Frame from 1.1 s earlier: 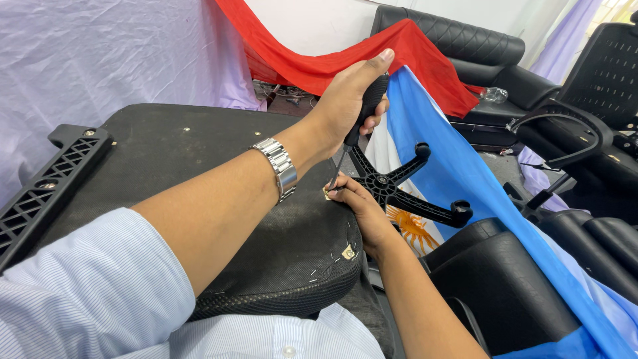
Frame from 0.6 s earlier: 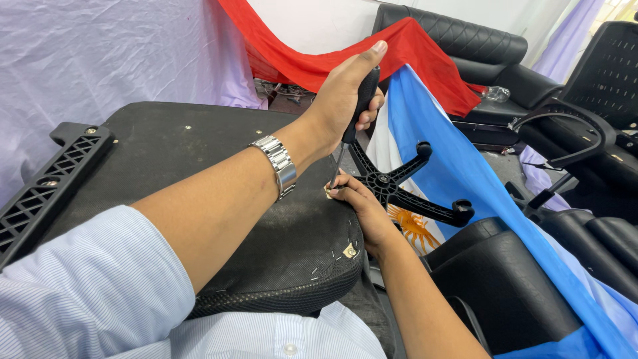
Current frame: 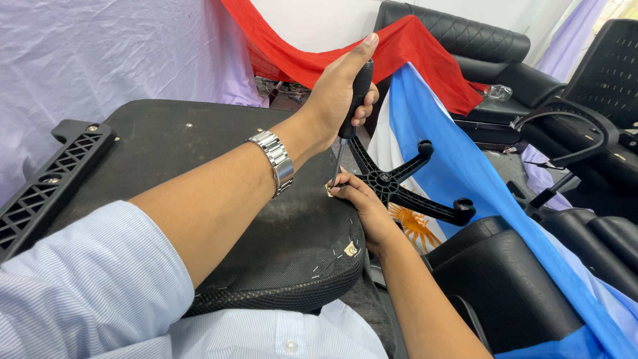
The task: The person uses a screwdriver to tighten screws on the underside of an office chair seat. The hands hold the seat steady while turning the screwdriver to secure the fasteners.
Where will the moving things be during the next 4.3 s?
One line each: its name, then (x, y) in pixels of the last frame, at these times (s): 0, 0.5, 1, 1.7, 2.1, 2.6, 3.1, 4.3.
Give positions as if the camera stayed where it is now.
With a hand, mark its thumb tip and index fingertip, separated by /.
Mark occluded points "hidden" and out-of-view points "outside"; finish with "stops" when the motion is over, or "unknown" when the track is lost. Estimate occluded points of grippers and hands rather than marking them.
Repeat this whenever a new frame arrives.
left hand: (370, 36)/(372, 77) (356, 36)/(365, 84) (364, 40)/(373, 88) (383, 46)/(379, 88) (373, 38)/(374, 101) (377, 47)/(381, 91) (373, 43)/(377, 90) (363, 44)/(362, 85)

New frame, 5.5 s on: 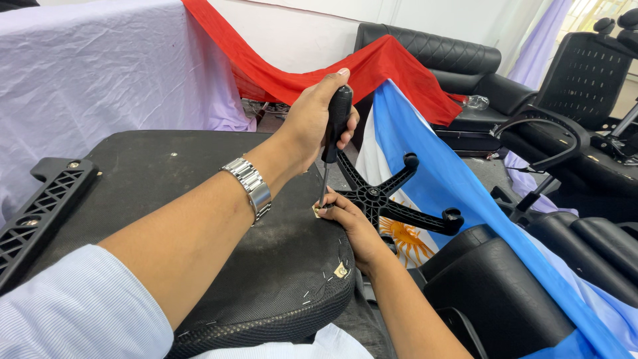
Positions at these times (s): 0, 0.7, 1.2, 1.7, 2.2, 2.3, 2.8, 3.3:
left hand: (343, 69)/(346, 102) (347, 65)/(354, 100) (368, 72)/(368, 102) (363, 68)/(357, 105) (342, 60)/(348, 111) (338, 59)/(338, 103) (340, 62)/(350, 110) (357, 70)/(361, 114)

